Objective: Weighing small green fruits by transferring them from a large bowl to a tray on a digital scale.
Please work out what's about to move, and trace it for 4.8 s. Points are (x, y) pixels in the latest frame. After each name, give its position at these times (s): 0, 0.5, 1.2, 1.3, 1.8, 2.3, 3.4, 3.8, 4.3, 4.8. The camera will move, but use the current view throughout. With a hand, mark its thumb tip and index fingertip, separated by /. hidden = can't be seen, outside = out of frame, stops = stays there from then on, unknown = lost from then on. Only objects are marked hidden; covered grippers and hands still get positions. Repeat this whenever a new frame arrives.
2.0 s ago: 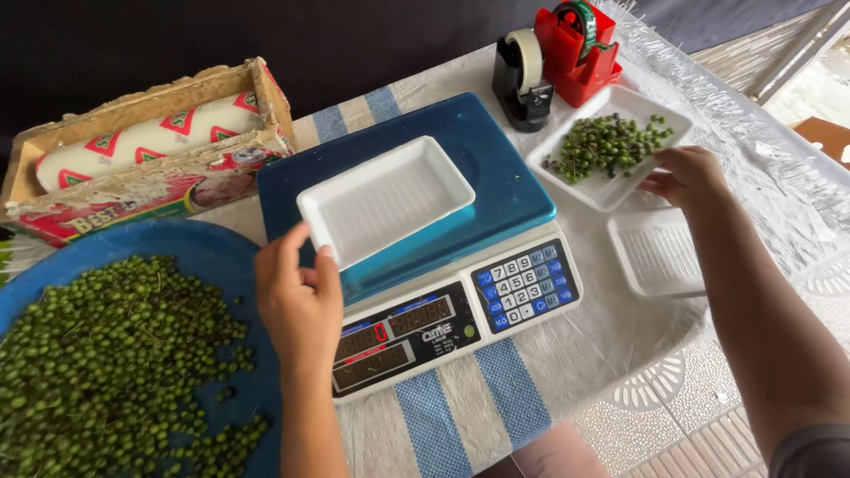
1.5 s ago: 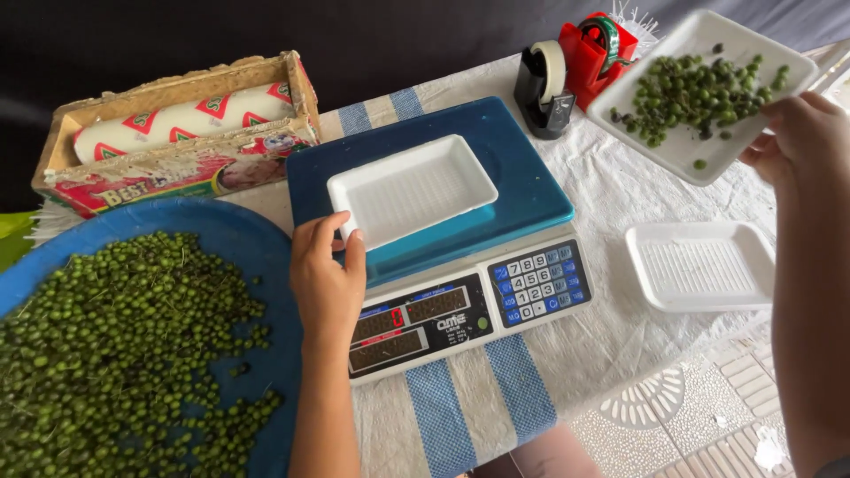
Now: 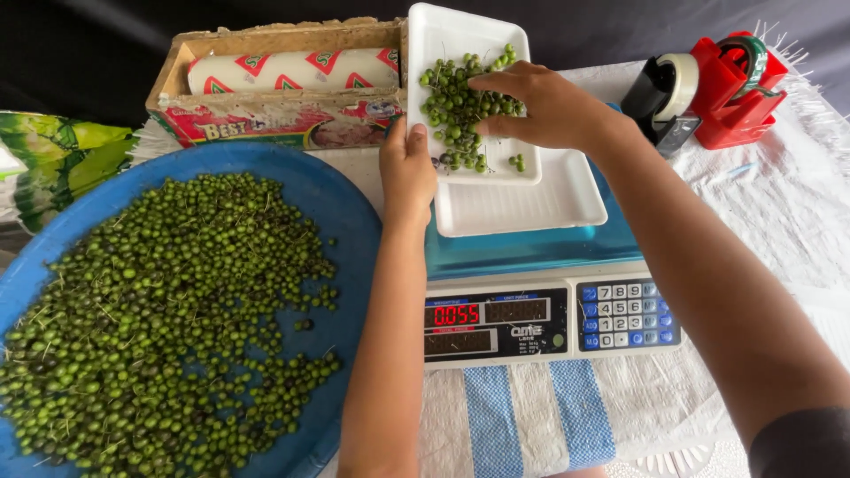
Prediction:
white foam tray: (473, 96) (471, 91) (474, 91) (474, 92) (449, 91) (416, 87) (435, 83) (450, 73) (439, 76) (388, 79)
portion of small green fruits: (467, 106) (468, 111) (484, 126) (483, 126) (467, 123) (433, 107) (452, 117) (464, 123) (470, 147) (450, 148)
left hand: (417, 124)/(420, 112) (416, 119)/(403, 105) (417, 114)/(403, 95) (417, 111)/(417, 91) (393, 119)/(395, 100) (360, 119)/(359, 95) (380, 126)/(366, 104) (402, 122)/(395, 100) (389, 124)/(384, 101) (343, 138)/(345, 116)
right hand: (477, 128)/(468, 80) (493, 154)/(478, 123) (521, 175)/(507, 165) (523, 178)/(510, 170) (544, 191)/(525, 187) (544, 183)/(514, 166) (513, 78)/(496, 47) (480, 139)/(482, 102) (510, 147)/(489, 116) (533, 123)/(514, 127)

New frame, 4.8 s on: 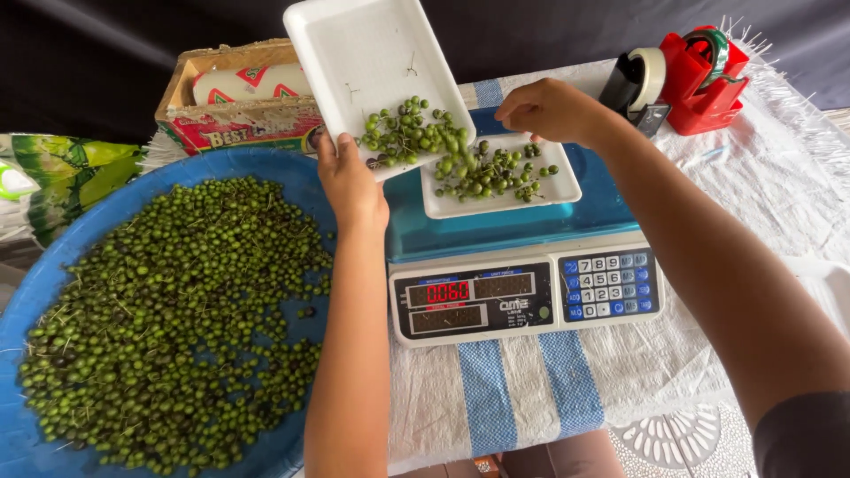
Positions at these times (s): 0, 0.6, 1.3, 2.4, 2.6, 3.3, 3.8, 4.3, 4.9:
white foam tray: (379, 82) (402, 81) (314, 135) hidden hidden hidden (291, 297) (330, 280) (437, 88)
portion of small green fruits: (438, 143) (460, 155) (495, 199) stops
left hand: (340, 136)/(341, 118) (361, 125)/(353, 116) (280, 199)/(271, 177) unknown
right hand: (512, 116)/(495, 121) (531, 119)/(517, 122) (482, 246)/(487, 252) (511, 141)/(513, 144) (480, 151)/(488, 157) (446, 150)/(469, 174) (496, 134)/(487, 135) (515, 189)/(499, 194) (458, 174)/(451, 120)

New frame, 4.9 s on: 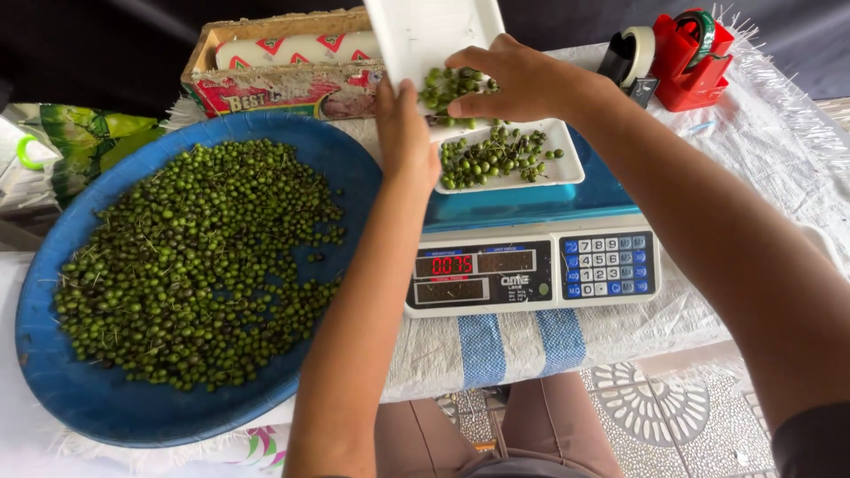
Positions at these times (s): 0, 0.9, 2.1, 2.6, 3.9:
white foam tray: (438, 46) (476, 54) (500, 39) (493, 41) (769, 185)
left hand: (406, 86)/(401, 63) (434, 77)/(430, 52) (456, 65)/(453, 34) (441, 63)/(426, 32) (386, 391)/(382, 365)
right hand: (454, 111)/(449, 63) (515, 150)/(508, 127) (497, 123)/(485, 109) (564, 26)/outside (650, 157)/(643, 135)

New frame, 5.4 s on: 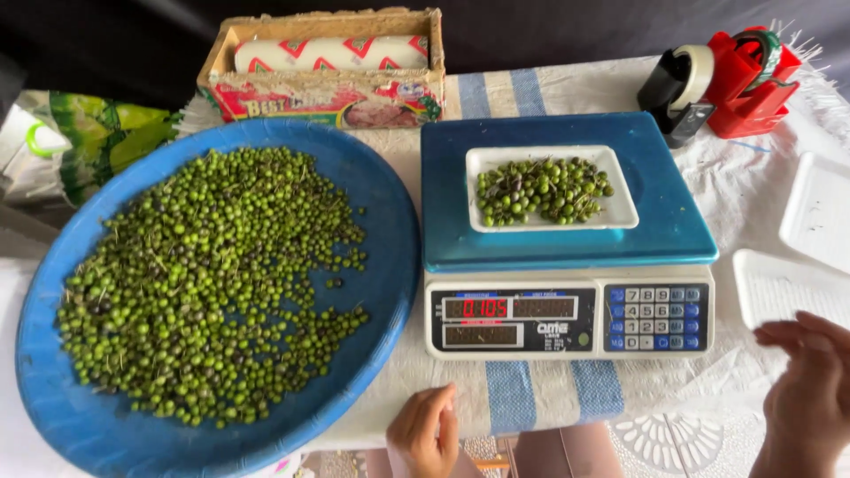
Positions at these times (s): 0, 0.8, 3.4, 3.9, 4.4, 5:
left hand: (441, 398)/(454, 387) (490, 444)/(490, 416) unknown
right hand: (809, 343)/(797, 320) (756, 354)/(736, 343) unknown

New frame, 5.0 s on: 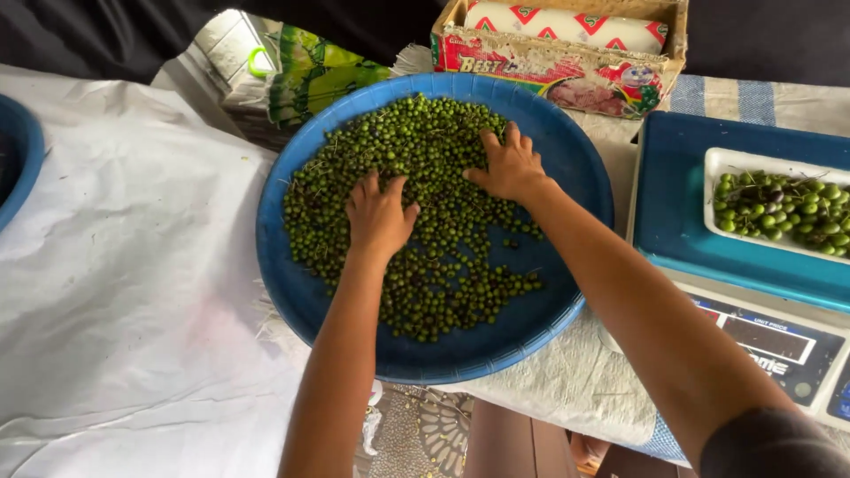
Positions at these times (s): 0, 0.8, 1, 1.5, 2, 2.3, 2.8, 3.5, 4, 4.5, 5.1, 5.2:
handful of small green fruits: hidden (508, 187) (526, 192) (661, 141) (809, 166) (823, 187) hidden hidden hidden hidden hidden hidden
left hand: (417, 207)/(399, 182) (420, 213)/(415, 192) stops
right hand: (460, 176)/(483, 133) (494, 172)/(483, 178) (508, 166)/(496, 180) (635, 113)/(631, 127) (782, 178)/(785, 192) (824, 191)/(797, 175) outside/(835, 184) outside outside outside outside outside

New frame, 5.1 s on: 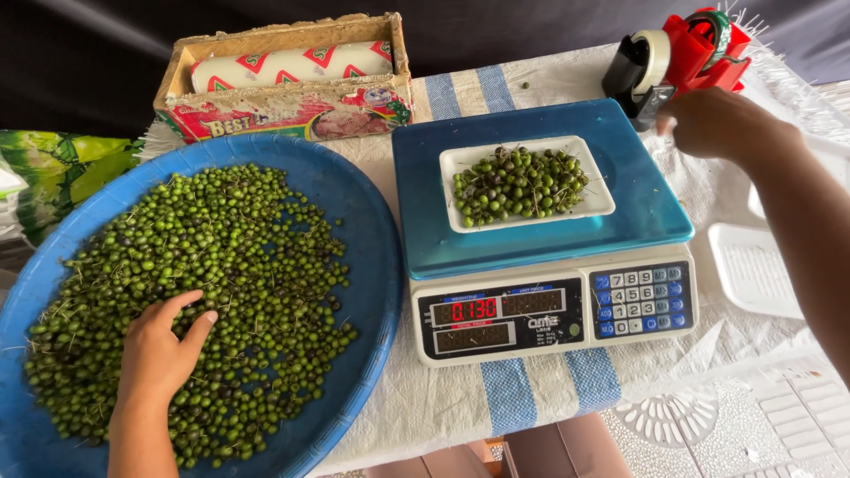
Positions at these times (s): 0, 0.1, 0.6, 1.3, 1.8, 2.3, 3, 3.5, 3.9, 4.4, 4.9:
left hand: (213, 313)/(204, 293) (212, 316)/(202, 294) (211, 317)/(201, 296) (211, 316)/(200, 296) (211, 317)/(201, 296) (211, 317)/(201, 296) (211, 316)/(200, 295) (197, 311)/(195, 293) (157, 309)/(146, 293) (174, 305)/(179, 306) (168, 314)/(174, 306)
right hand: (686, 130)/(650, 136) (621, 132)/(595, 131) (498, 181)/(501, 179) (500, 175)/(495, 174) (518, 164)/(510, 167) (510, 175)/(504, 174) (516, 140)/(500, 146) (450, 127)/(428, 133) (280, 252)/(264, 251) (196, 344)/(190, 296) (215, 316)/(208, 305)

